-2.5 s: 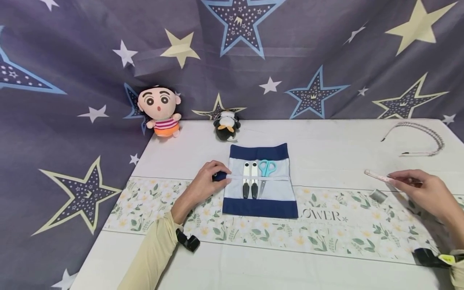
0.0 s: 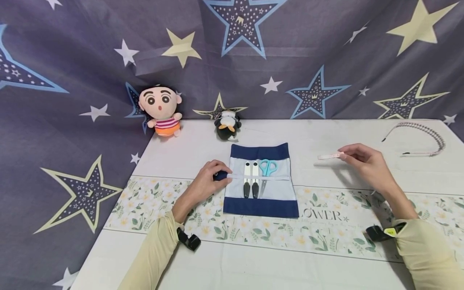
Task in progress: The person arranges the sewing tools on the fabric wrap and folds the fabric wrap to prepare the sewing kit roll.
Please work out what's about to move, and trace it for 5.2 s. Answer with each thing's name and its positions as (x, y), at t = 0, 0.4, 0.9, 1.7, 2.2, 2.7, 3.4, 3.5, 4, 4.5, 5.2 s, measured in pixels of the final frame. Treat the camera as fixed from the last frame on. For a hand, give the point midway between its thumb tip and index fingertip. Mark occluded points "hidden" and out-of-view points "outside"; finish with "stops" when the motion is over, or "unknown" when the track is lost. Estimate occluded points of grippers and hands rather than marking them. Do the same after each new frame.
small pink and white sewing tool: (331, 156) (316, 153) (299, 150) (272, 151) (252, 157) (241, 165) (239, 166) (239, 166) (237, 166) stops
right hand: (335, 153) (320, 151) (303, 147) (275, 145) (252, 151) (240, 157) (237, 159) (237, 159) (233, 160) stops

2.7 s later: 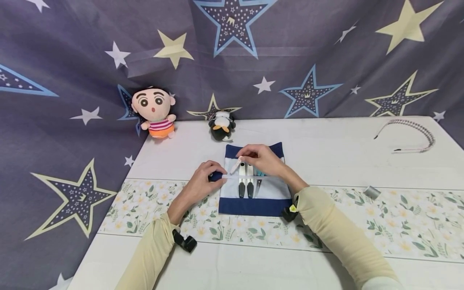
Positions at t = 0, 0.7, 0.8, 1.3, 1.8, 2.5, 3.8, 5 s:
small pink and white sewing tool: (236, 165) (233, 166) (233, 166) (232, 166) (230, 167) (230, 168) (228, 174) (228, 177)
right hand: (235, 157) (232, 159) (232, 159) (228, 161) (226, 161) (226, 162) (223, 165) (223, 166)

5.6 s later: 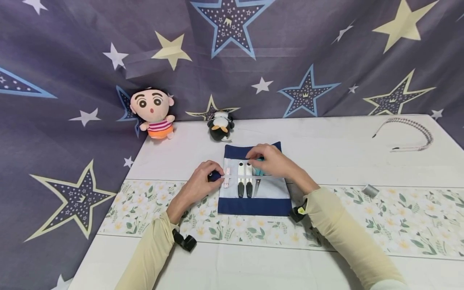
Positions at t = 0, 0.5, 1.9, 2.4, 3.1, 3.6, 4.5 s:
small gray thread spool: (370, 191) (370, 191) (370, 190) (367, 189) (329, 176) (300, 169) (278, 166)
left hand: (220, 177) (219, 177) (265, 178) stops
right hand: (244, 161) (281, 159) (366, 188) (364, 189) (325, 176) (296, 168) (274, 165)

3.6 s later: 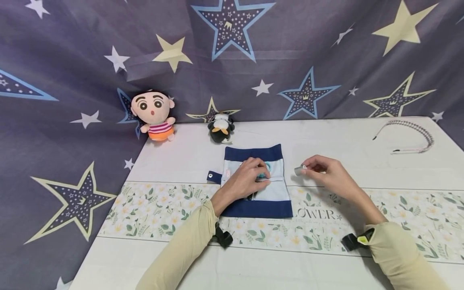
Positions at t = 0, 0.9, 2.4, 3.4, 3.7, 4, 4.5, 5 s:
small gray thread spool: (300, 171) (279, 168) (274, 170) (274, 171) (275, 173) (275, 173) stops
left hand: (265, 180) (264, 180) (264, 179) (264, 179) (264, 179) (264, 179) (262, 179) (237, 194)
right hand: (297, 170) (274, 167) (268, 169) (269, 170) (270, 173) (269, 173) (269, 168) (275, 152)

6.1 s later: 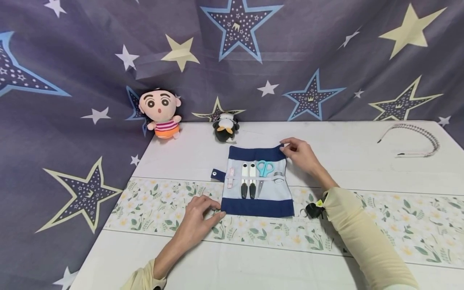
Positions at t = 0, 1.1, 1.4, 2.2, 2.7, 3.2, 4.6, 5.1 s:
small pink and white sewing tool: (231, 178) (241, 169) (250, 163) (270, 155) stops
small gray thread spool: (278, 176) (284, 185) (287, 190) (281, 194) (276, 195) (276, 195) hidden hidden
navy and light blue fabric wrap: (257, 180) (264, 180) (270, 179) (277, 176) (276, 176) (275, 176) (275, 172) (276, 172)
left hand: (219, 211) (218, 195) (221, 184) (234, 155) (237, 151) (242, 178) (235, 179) (244, 186)
right hand: (276, 145) (299, 158) (307, 167) (313, 199) (307, 207) (306, 205) (303, 181) (302, 179)

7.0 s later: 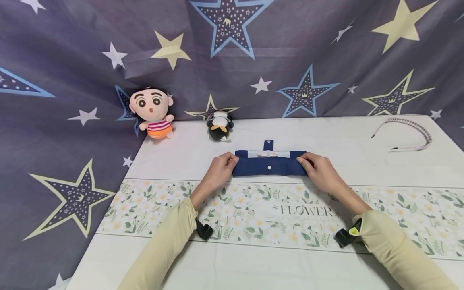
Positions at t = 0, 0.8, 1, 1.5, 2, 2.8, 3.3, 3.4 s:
right hand: (293, 161) (293, 162) (295, 163) (295, 162) (278, 146) (263, 143) (264, 157) (264, 160)

